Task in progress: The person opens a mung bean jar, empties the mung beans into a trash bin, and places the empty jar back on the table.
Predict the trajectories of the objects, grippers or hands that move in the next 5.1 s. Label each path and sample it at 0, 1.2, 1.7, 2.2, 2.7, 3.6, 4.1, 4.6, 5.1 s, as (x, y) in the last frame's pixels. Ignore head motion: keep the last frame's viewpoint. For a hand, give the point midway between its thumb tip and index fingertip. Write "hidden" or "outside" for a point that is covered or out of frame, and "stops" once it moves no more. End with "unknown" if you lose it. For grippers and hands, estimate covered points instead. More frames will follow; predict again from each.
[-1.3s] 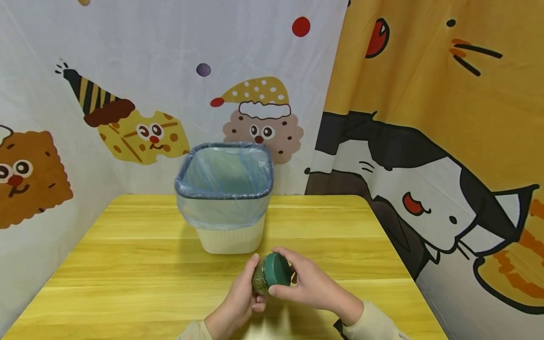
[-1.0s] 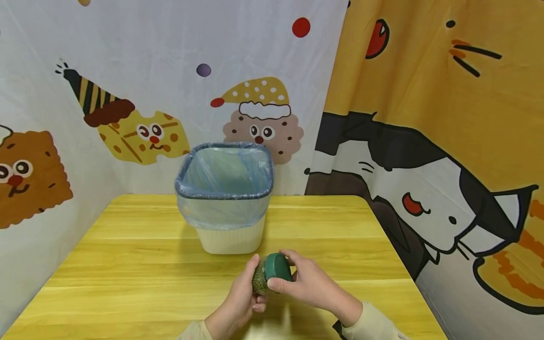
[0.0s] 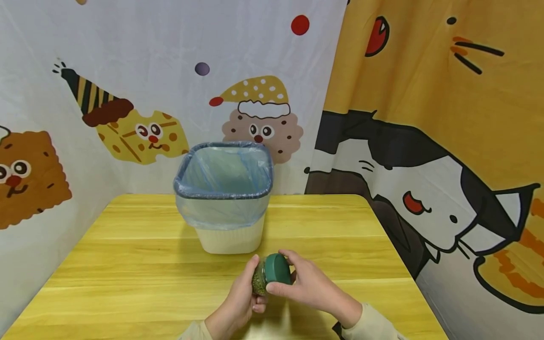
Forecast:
small clear jar: (262, 277) (262, 277) (261, 276) (263, 277) (264, 276) (262, 277) (262, 277) (251, 287) (224, 283)
green jar lid: (278, 270) (278, 271) (280, 269) (318, 232) (325, 233) (336, 237) (336, 238) stops
left hand: (267, 267) (267, 267) (264, 266) (262, 266) (263, 265) (260, 266) (257, 265) (249, 286) (233, 284)
right hand: (274, 267) (273, 268) (275, 267) (313, 229) (323, 230) (337, 235) (337, 237) (344, 237) (344, 242)

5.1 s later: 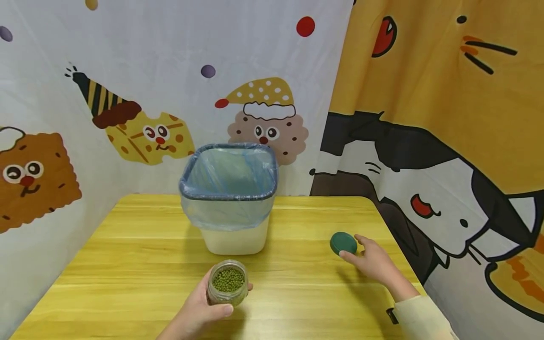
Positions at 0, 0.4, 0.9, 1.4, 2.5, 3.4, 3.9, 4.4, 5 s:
small clear jar: (228, 284) (201, 271) (156, 251) (135, 220) (154, 161) (174, 150) (179, 149) (185, 149) (188, 149)
left hand: (237, 286) (210, 273) (164, 249) (142, 220) (159, 164) (179, 150) (183, 151) (186, 151) (189, 152)
right hand: (350, 245) (345, 246) (342, 249) (337, 247) (259, 202) stops

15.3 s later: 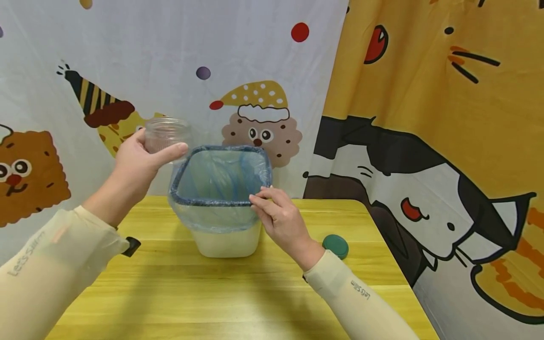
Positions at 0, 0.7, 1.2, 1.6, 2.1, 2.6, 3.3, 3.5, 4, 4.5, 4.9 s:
small clear jar: (167, 139) (147, 161) (142, 186) (145, 204) (150, 220) (158, 235) (166, 245) (171, 249) (179, 258) (187, 262) (190, 264)
left hand: (178, 139) (162, 160) (156, 183) (159, 201) (162, 219) (171, 232) (177, 244) (181, 247) (189, 254) (195, 261) (198, 261)

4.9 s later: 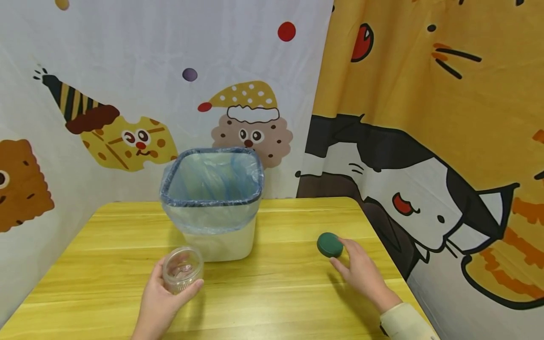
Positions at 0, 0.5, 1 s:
small clear jar: (183, 270) (187, 274) (188, 281)
left hand: (192, 267) (197, 272) (197, 280)

